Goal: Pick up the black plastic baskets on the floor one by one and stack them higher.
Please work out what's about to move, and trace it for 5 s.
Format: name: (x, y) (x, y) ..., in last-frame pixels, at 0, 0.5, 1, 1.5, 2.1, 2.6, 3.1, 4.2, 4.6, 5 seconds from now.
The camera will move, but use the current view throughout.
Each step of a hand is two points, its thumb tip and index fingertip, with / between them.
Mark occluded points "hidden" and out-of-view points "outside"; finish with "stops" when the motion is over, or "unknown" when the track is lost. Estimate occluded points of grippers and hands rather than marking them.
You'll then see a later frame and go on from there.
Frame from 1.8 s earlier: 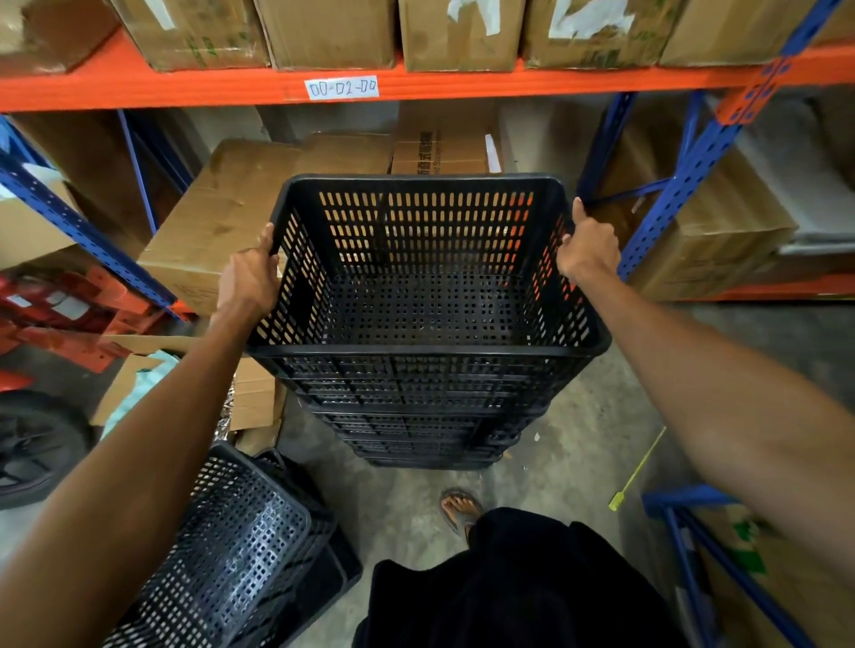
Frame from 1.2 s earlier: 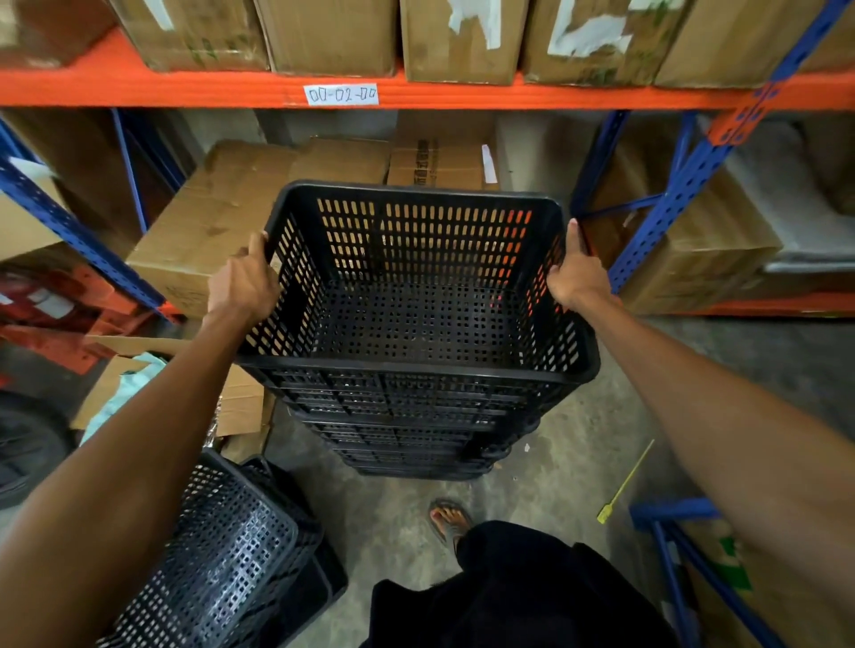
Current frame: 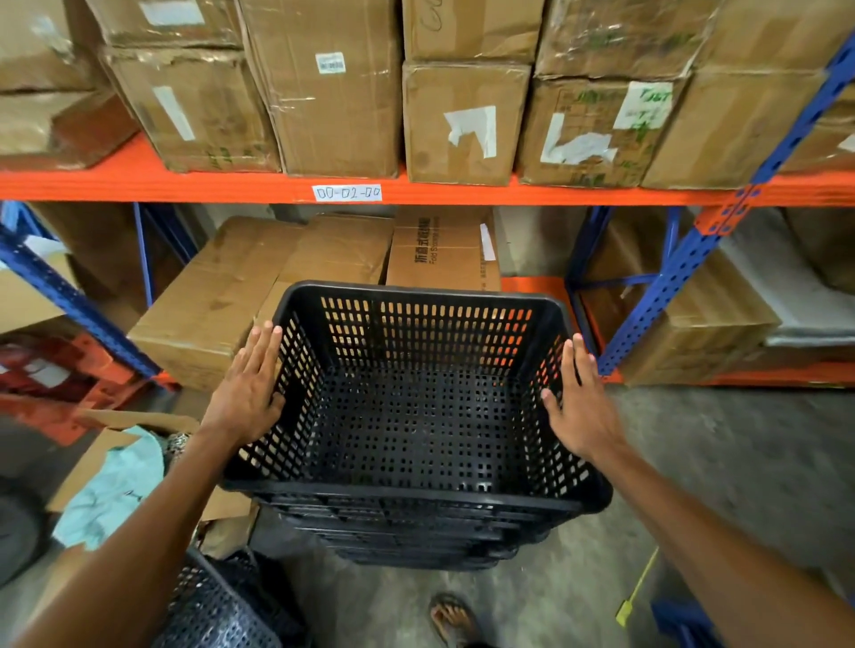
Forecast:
black perforated plastic basket: (207, 615) (207, 615) (207, 615) (207, 615) (207, 615) outside outside (313, 201) (403, 246) (429, 283)
left hand: (281, 393)/(270, 328) (286, 394)/(273, 332) (236, 363)/(227, 322) outside outside outside outside outside (47, 213)/(52, 147) (150, 237)/(154, 185)
right hand: (545, 389)/(571, 341) (542, 387)/(565, 348) (381, 324)/(398, 292) (20, 561)/(25, 500) (207, 640)/(229, 586) (225, 608)/(230, 597) (22, 556)/(10, 507) (518, 66)/outside (656, 175)/(663, 99) (660, 259)/(656, 180)

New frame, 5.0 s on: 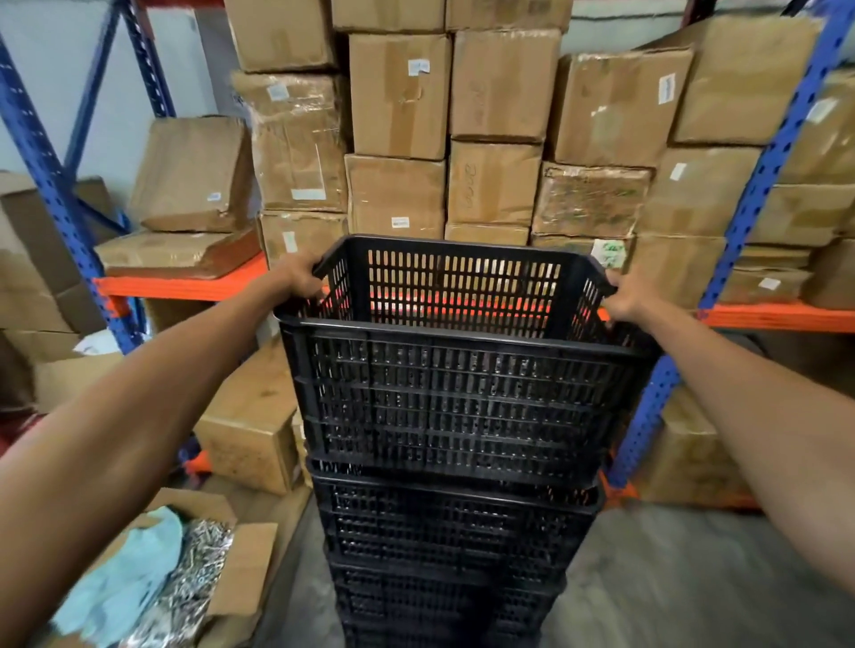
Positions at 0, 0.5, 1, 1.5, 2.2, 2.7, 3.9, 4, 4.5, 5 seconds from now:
black perforated plastic basket: (461, 358) (464, 366) (459, 368) (451, 371) (447, 376) (460, 374) (463, 383) (464, 382) (467, 387) (453, 381)
left hand: (324, 295)/(326, 271) (330, 309)/(334, 283) (320, 316)/(325, 296) (312, 320)/(314, 294) (311, 320)/(318, 290) (317, 312)/(321, 290) (336, 303)/(329, 276) (335, 302)/(329, 270) (345, 306)/(337, 261) (339, 301)/(335, 259)
right hand: (608, 322)/(603, 283) (609, 337)/(607, 290) (611, 342)/(609, 297) (610, 330)/(611, 288) (610, 326)/(615, 288) (610, 321)/(616, 287) (610, 317)/(613, 289) (610, 319)/(611, 288) (591, 321)/(610, 285) (582, 311)/(610, 294)

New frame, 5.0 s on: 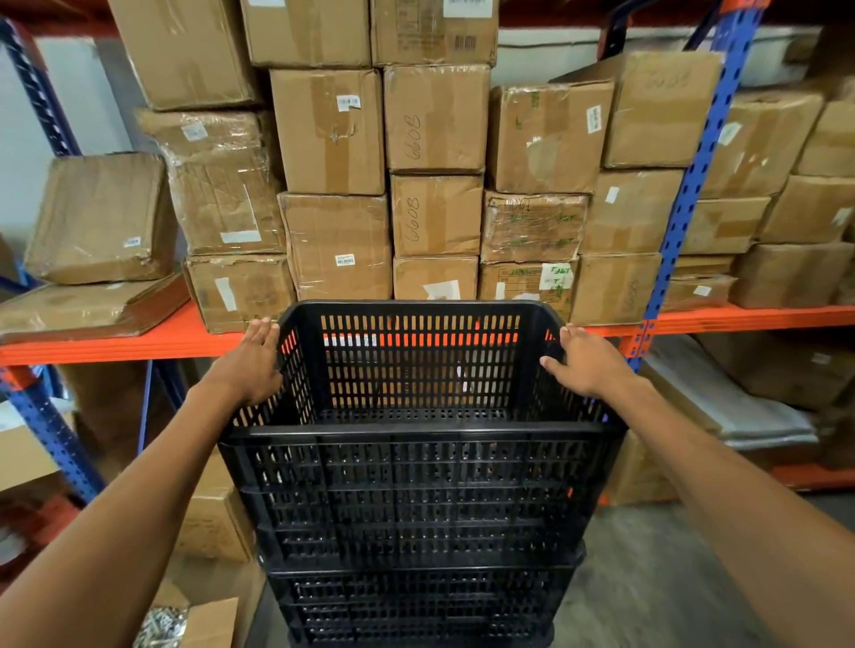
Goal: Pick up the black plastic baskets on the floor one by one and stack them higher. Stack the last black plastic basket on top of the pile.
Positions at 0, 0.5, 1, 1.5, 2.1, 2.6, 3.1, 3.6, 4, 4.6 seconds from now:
left hand: (278, 370)/(270, 321) (280, 379)/(270, 324) (282, 383)/(270, 327) (184, 383)/(178, 347) outside outside outside outside unknown
right hand: (540, 355)/(566, 333) (530, 378)/(564, 325) (533, 384)/(564, 328) (349, 315)/(383, 281) outside outside outside outside outside outside

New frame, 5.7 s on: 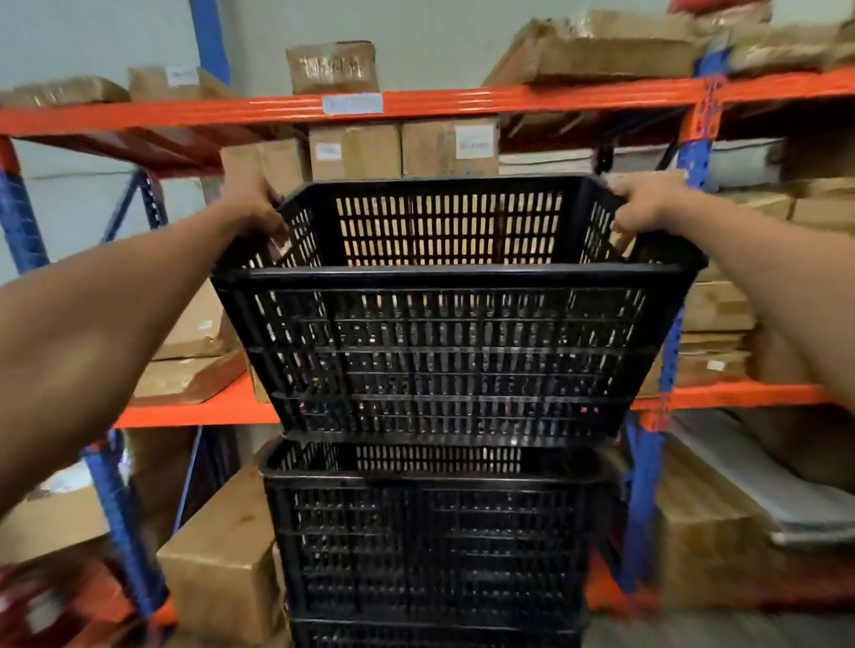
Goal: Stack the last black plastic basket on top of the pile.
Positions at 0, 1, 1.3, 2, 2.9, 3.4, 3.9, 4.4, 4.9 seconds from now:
black perforated plastic basket: (454, 310) (442, 363) (443, 361) (428, 367) (426, 365) (421, 368) (420, 374) (425, 373) (438, 372)
left hand: (287, 246)/(281, 223) (298, 287)/(296, 275) (281, 289)/(285, 281) (272, 284)/(281, 278) (262, 282)/(267, 269) (256, 282)/(263, 265) (262, 285)/(264, 274) (270, 299)/(274, 284) (297, 297)/(303, 271)
right hand: (616, 236)/(616, 199) (576, 271)/(572, 261) (571, 278)/(573, 274) (591, 282)/(588, 283) (572, 289)/(576, 278) (577, 290)/(577, 278) (573, 285)/(580, 271) (560, 283)/(565, 272) (549, 282)/(558, 267)

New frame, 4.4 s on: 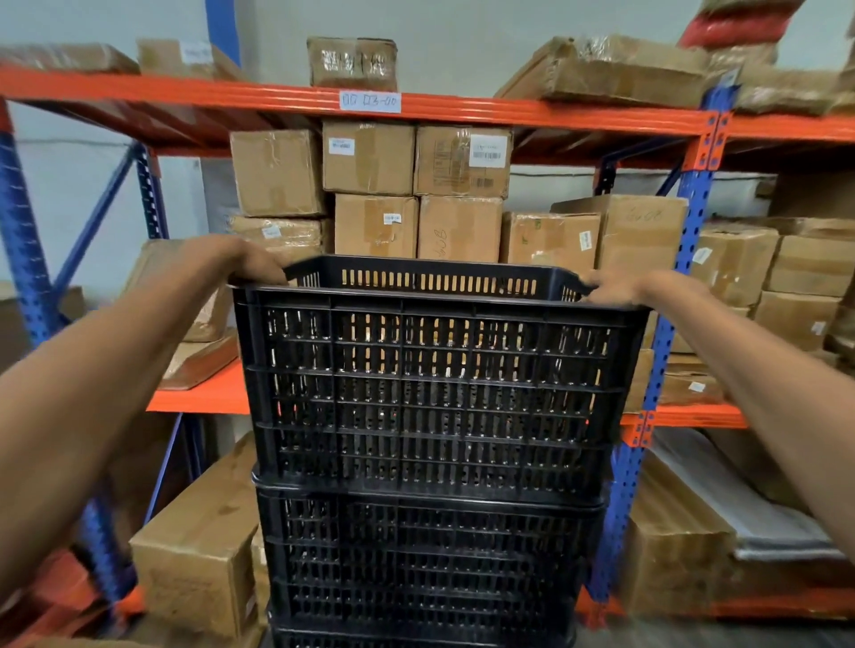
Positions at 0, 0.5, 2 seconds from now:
left hand: (288, 296)/(289, 280) (313, 294)/(317, 267) (323, 266)/(319, 243)
right hand: (574, 303)/(578, 291) (561, 299)/(569, 284) (553, 275)/(566, 260)

